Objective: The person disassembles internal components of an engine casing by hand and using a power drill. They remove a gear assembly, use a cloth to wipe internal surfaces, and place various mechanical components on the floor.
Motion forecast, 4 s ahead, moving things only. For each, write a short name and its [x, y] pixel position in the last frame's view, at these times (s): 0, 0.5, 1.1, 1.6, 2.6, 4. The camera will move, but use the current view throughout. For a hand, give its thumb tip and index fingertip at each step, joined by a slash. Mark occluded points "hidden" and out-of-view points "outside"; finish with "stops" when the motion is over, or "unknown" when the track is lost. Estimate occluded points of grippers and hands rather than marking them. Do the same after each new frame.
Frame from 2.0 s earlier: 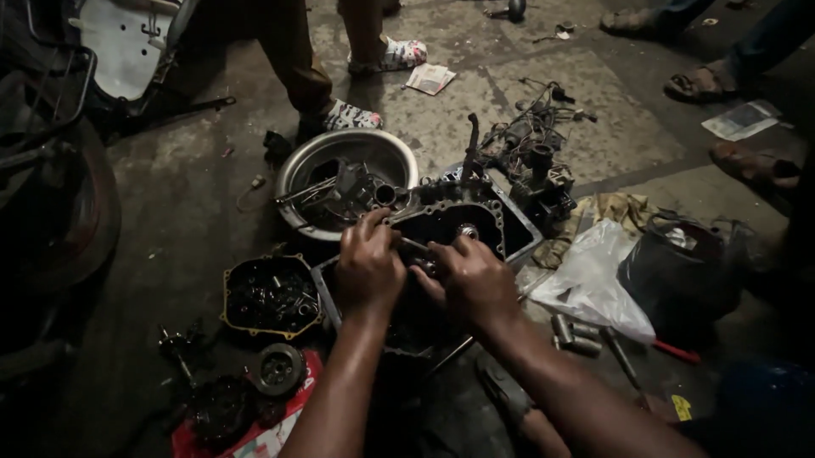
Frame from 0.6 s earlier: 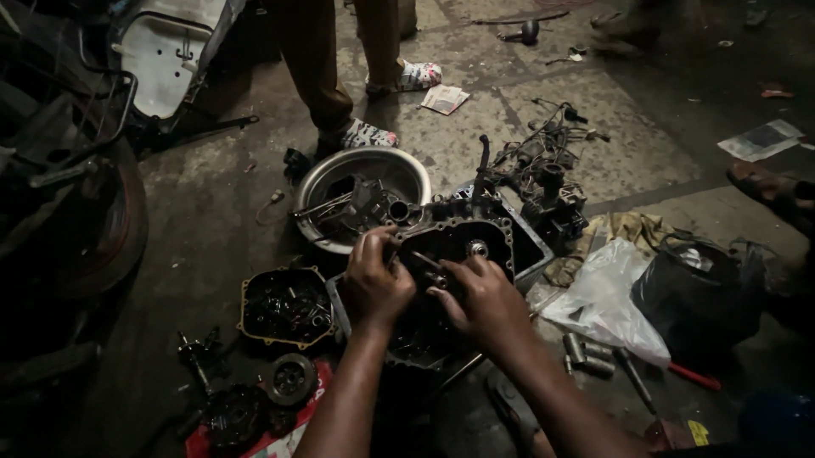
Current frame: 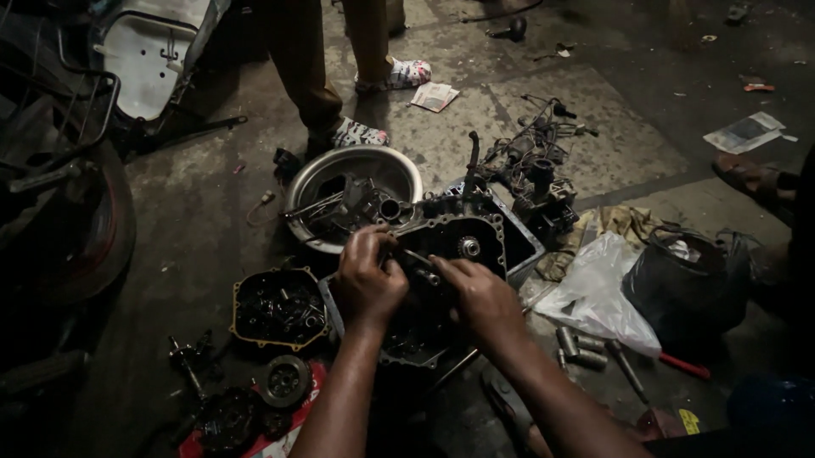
left hand: [385, 260]/[388, 243] [386, 259]/[390, 244] [386, 259]/[394, 247] [394, 268]/[404, 247] [391, 265]/[402, 249] [403, 249]/[403, 235]
right hand: [456, 304]/[434, 256] [453, 276]/[436, 247] [445, 291]/[440, 263] [420, 289]/[444, 275] [441, 289]/[440, 271] [403, 289]/[407, 272]

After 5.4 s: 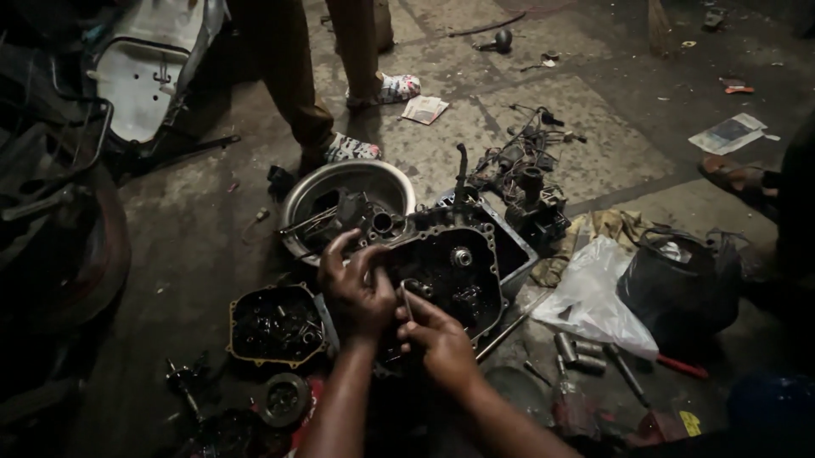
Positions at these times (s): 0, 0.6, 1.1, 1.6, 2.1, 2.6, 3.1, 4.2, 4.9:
thin metal rod tool: [407, 303] [402, 291] [409, 278] [399, 283] [405, 282] [404, 282] [411, 276] [405, 293] [399, 279]
left hand: [374, 267]/[380, 251] [372, 252]/[373, 242] [377, 256]/[374, 244] [382, 272]/[388, 260] [389, 270]/[386, 264] [392, 267]/[388, 261] [393, 262]/[394, 255] [401, 264]/[396, 264] [410, 280]/[385, 245]
right hand: [408, 322]/[402, 292] [409, 314]/[402, 291] [416, 305]/[405, 299] [414, 306]/[403, 308] [421, 303]/[412, 304] [415, 305]/[433, 300] [423, 299]/[435, 296] [411, 313]/[405, 312] [419, 333]/[408, 314]

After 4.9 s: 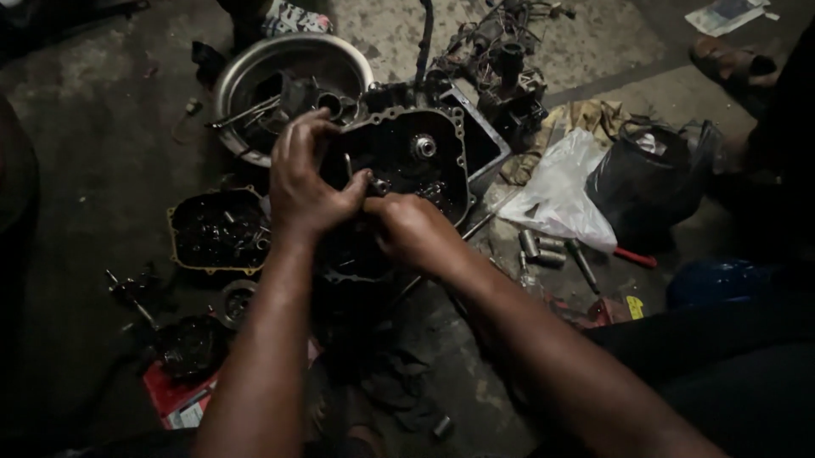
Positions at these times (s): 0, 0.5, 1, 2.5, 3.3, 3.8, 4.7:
left hand: [362, 172]/[328, 127] [350, 167]/[331, 113] [347, 163]/[320, 129] [355, 176]/[297, 93] [353, 180]/[322, 116] [352, 173]/[319, 112] [348, 181]/[316, 116]
right hand: [374, 232]/[361, 211] [376, 190]/[347, 160] [340, 170]/[287, 136] [374, 224]/[320, 116] [368, 225]/[325, 121] [368, 215]/[321, 113] [384, 215]/[322, 122]

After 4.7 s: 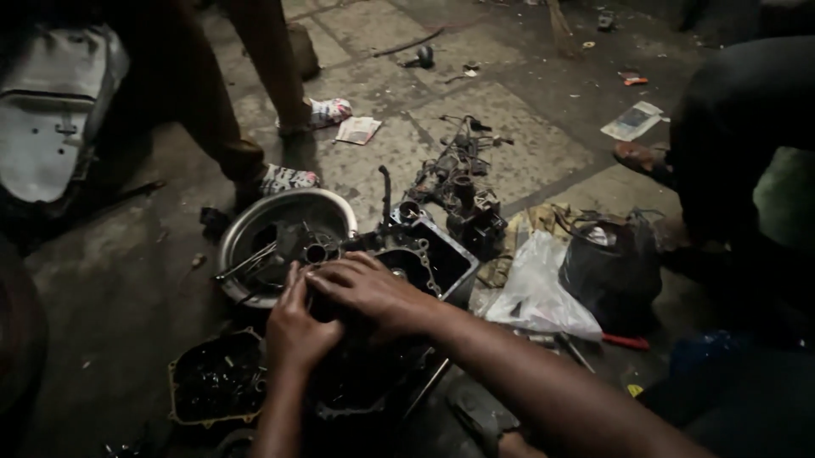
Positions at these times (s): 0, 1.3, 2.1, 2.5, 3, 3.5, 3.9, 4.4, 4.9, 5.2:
right hand: [369, 346]/[308, 276] [345, 309]/[299, 279] [350, 339]/[308, 272] [354, 369]/[308, 276] [357, 373]/[308, 279] [361, 363]/[313, 270] [357, 347]/[325, 255] [359, 337]/[322, 263] [346, 346]/[317, 273] [343, 342]/[313, 270]

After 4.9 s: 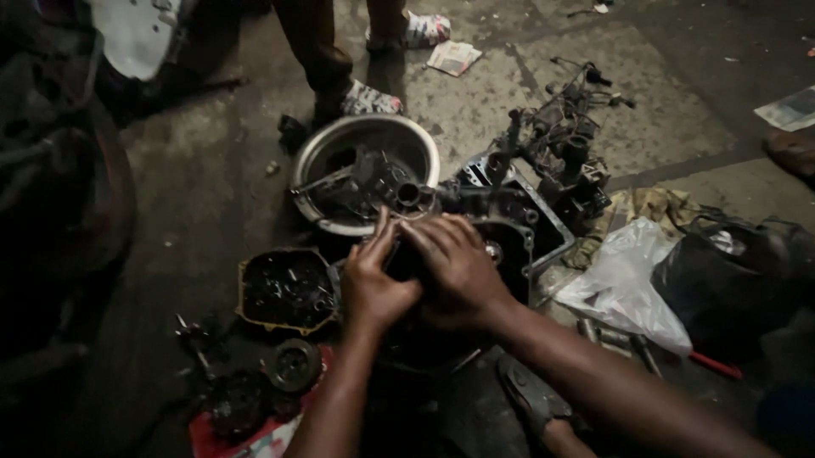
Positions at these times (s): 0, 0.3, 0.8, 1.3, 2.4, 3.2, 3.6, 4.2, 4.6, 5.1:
left hand: [414, 276]/[394, 218] [412, 280]/[390, 212] [420, 261]/[393, 209] [409, 260]/[393, 214] [392, 268]/[388, 216] [394, 261]/[386, 214] [390, 262]/[380, 218] [393, 256]/[385, 214] [395, 252]/[383, 213] [397, 261]/[387, 211]
right hand: [420, 301]/[409, 220] [417, 296]/[407, 216] [436, 311]/[431, 206] [414, 306]/[423, 215] [412, 270]/[388, 233] [411, 261]/[378, 227] [408, 274]/[379, 233] [409, 267]/[380, 230] [405, 265]/[376, 227] [413, 274]/[381, 230]

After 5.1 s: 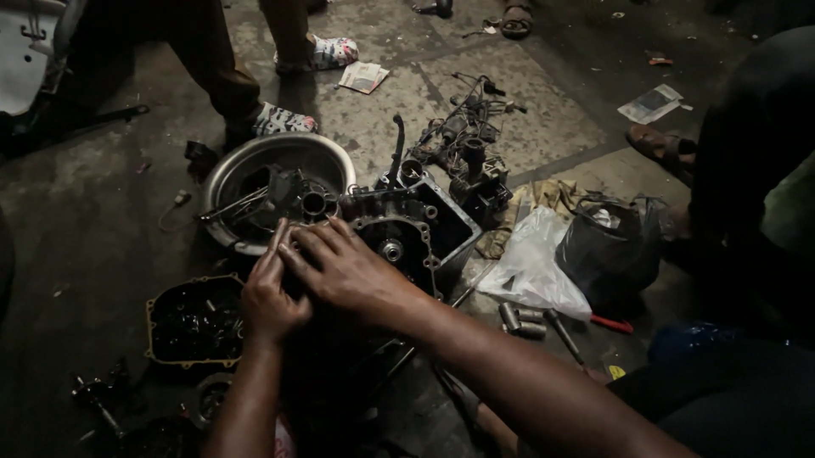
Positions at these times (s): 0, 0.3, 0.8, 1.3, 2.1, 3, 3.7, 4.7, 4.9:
black open engine casing: [360, 291] [368, 290] [332, 282] [338, 283] [348, 302] [348, 282] [355, 287] [352, 286] [360, 286]
left hand: [304, 273]/[287, 224] [316, 278]/[305, 228] [284, 276]/[268, 229] [289, 286]/[276, 228] [295, 286]/[277, 233] [298, 278]/[285, 228] [295, 264]/[283, 221] [325, 263]/[288, 217] [327, 269]/[287, 215]
right hand: [322, 284]/[283, 243] [327, 277]/[300, 241] [296, 282]/[260, 245] [305, 277]/[268, 243] [314, 288]/[272, 253] [309, 295]/[278, 232] [320, 299]/[332, 253] [332, 307]/[324, 263] [341, 276]/[317, 232]

